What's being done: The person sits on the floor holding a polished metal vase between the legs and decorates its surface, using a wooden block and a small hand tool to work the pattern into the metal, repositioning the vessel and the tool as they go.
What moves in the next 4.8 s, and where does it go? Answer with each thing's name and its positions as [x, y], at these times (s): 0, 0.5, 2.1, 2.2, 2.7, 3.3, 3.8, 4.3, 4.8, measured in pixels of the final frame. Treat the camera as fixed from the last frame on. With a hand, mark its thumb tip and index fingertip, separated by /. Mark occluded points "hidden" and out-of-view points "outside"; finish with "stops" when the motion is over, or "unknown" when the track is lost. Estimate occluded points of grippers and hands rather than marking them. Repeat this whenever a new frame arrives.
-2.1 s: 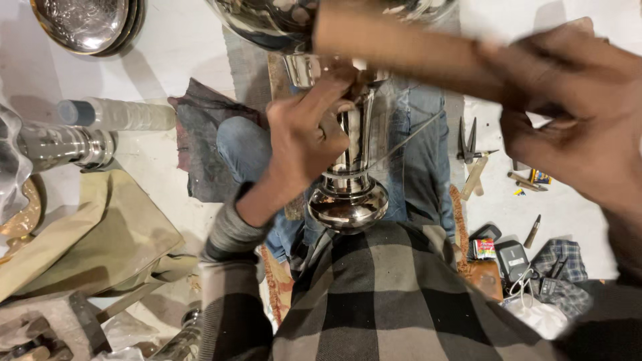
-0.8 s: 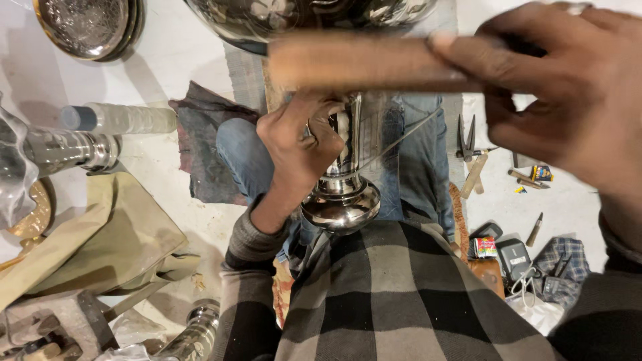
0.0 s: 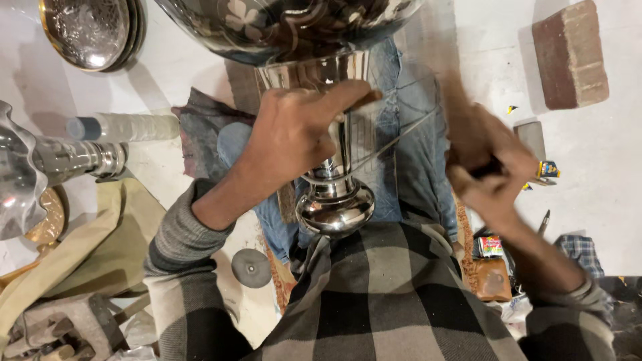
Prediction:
wooden mallet block: [456, 105] [423, 115] outside outside [551, 31] [351, 39] [366, 28] [361, 38] [415, 87]
small metal engraving chisel: [363, 101] [345, 109] [305, 161] [293, 152] [298, 109] [316, 94] [319, 92] [335, 88] [336, 100]
large polished metal vase: [316, 75] [316, 75] [335, 64] [337, 65] [309, 80] stops
left hand: [314, 119]/[362, 86] [313, 126]/[355, 88] [309, 170]/[291, 148] [304, 163]/[289, 138] [312, 109]/[294, 97] [315, 103]/[312, 84] [314, 100]/[314, 80] [314, 105]/[328, 70] [326, 112]/[346, 78]
right hand: [461, 166]/[466, 117] [467, 162]/[474, 112] outside outside [470, 74]/[519, 56] [462, 88]/[390, 19] [469, 70]/[426, 21] [464, 90]/[410, 28] [473, 121]/[466, 65]

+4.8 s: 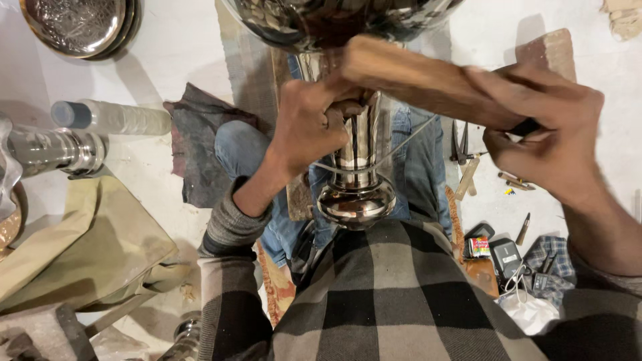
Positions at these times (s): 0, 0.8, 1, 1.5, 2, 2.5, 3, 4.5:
wooden mallet block: [436, 87] [591, 60] [436, 41] [371, 51] [381, 44] [371, 46] [472, 49] [393, 27]
small metal engraving chisel: [356, 98] [365, 100] [357, 94] [341, 101] [339, 92] [345, 96] [360, 99] [338, 107]
left hand: [343, 109]/[369, 77] [340, 106]/[372, 86] [335, 109]/[354, 80] [333, 116]/[340, 94] [337, 104]/[339, 85] [329, 107]/[337, 84] [332, 117]/[358, 86] [331, 122]/[340, 97]
right hand: [485, 121]/[490, 67] [519, 143]/[517, 93] [518, 107]/[490, 57] [459, 75]/[415, 30] [476, 79]/[418, 17] [457, 71]/[412, 7] [493, 109]/[458, 58] [484, 93]/[465, 68]

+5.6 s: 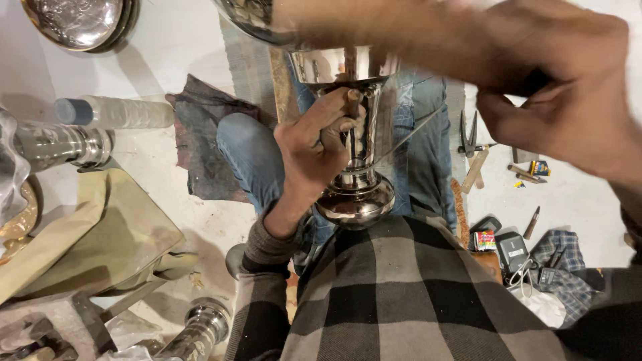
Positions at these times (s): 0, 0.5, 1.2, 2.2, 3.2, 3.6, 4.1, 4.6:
wooden mallet block: [406, 35] [414, 81] [448, 144] [450, 106] [527, 189] [468, 116] [434, 128] [457, 56]
small metal engraving chisel: [354, 104] [366, 115] [381, 128] hidden [230, 179] [294, 134] [370, 108] [368, 104]
left hand: [332, 122]/[348, 87] [331, 124]/[353, 95] [347, 122]/[402, 109] [339, 132]/[361, 103] [240, 173]/[225, 164] [304, 131]/[289, 113] [342, 131]/[357, 93] [340, 125]/[358, 94]
right hand: [492, 85]/[457, 22] [497, 108]/[472, 45] [473, 183]/[492, 141] [519, 149]/[494, 82] [429, 173]/[482, 152] [425, 170]/[437, 159] [426, 185]/[439, 146] [508, 119]/[514, 53]

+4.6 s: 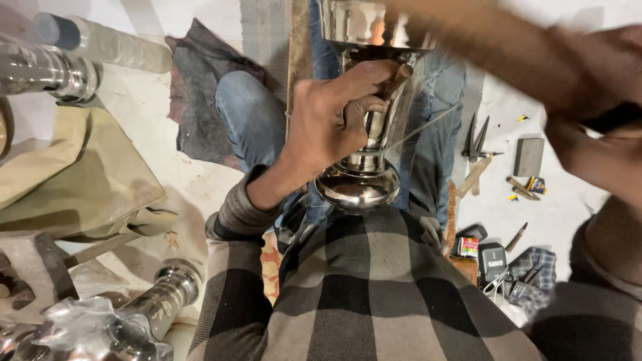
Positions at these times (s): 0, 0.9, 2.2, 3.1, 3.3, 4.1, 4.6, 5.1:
wooden mallet block: [502, 50] [499, 166] [540, 107] [461, 56] [551, 52] [485, 142] [496, 196] [483, 240]
small metal engraving chisel: [395, 85] [421, 125] [412, 115] [402, 105] [396, 103] [413, 118] [424, 148] [417, 171]
left hand: [359, 103]/[388, 72] [386, 105]/[442, 108] [369, 116]/[415, 100] [362, 117]/[396, 89] [360, 130]/[391, 84] [382, 122]/[425, 107] [395, 124]/[438, 138] [403, 147]/[425, 164]
right hand: [539, 129]/[566, 57] [476, 193]/[498, 173] [545, 176]/[556, 116] [467, 129]/[488, 74] [503, 137]/[533, 81] [501, 200]/[536, 152] [487, 219]/[511, 216] [471, 227]/[485, 235]

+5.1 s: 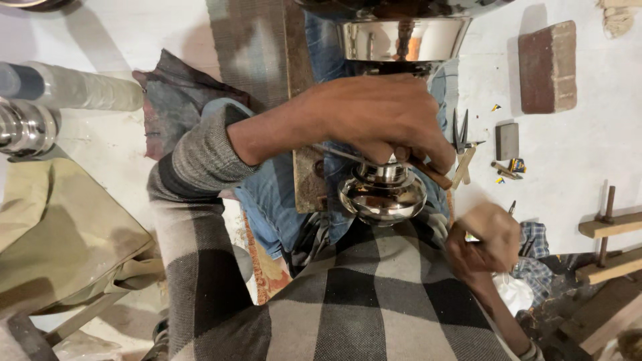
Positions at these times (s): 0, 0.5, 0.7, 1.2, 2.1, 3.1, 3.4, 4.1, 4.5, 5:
wooden mallet block: [487, 226] [568, 171] [560, 146] [456, 74] [517, 72] [461, 149] [472, 192] [465, 143] [454, 99] [378, 30]
small metal engraving chisel: [431, 173] [433, 143] [422, 138] [384, 119] [406, 127] [388, 145] [380, 129] [353, 74] [360, 86] [360, 82]
left hand: [413, 153]/[438, 166] [386, 131]/[441, 130] [383, 135]/[428, 126] [361, 139]/[383, 111] [359, 145]/[397, 116] [362, 146]/[411, 129] [383, 145]/[430, 150] [368, 87]/[354, 57] [360, 89]/[355, 70] [351, 99]/[354, 78]
right hand: [472, 215]/[489, 221] [520, 204]/[564, 185] [537, 197]/[556, 156] [567, 96]/[577, 6] [487, 148]/[501, 114] [511, 184]/[521, 147] [495, 203]/[521, 181] [415, 171]/[422, 167] [459, 164]/[487, 120] [530, 86]/[480, 10]

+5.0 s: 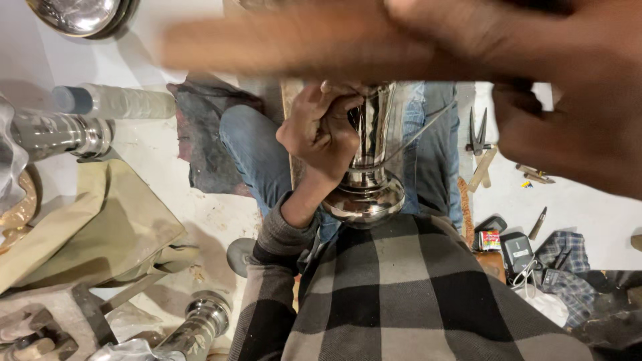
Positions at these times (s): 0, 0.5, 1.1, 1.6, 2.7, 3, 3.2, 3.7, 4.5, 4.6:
wooden mallet block: [336, 45] [483, 26] [504, 138] [467, 139] [367, 62] [337, 80] [353, 84] [361, 83] [426, 44] [437, 68]
small metal engraving chisel: [339, 90] [364, 78] [416, 107] [326, 81] hidden hidden hidden hidden [375, 87] hidden
left hand: [333, 106]/[331, 87] [349, 87]/[367, 65] [371, 108]/[421, 92] [347, 88]/[329, 59] [345, 101]/[341, 85] [343, 107]/[339, 111] [347, 107]/[341, 103] [337, 106]/[336, 96] [353, 109]/[367, 78] [353, 117]/[372, 77]
right hand: [502, 89]/[425, 21] [518, 99]/[483, 9] [468, 191]/[481, 172] [436, 192]/[466, 159] [521, 111]/[424, 49] [501, 110]/[396, 57] [518, 116]/[415, 60] [505, 122]/[443, 68] [538, 114]/[496, 41] [542, 124]/[533, 51]

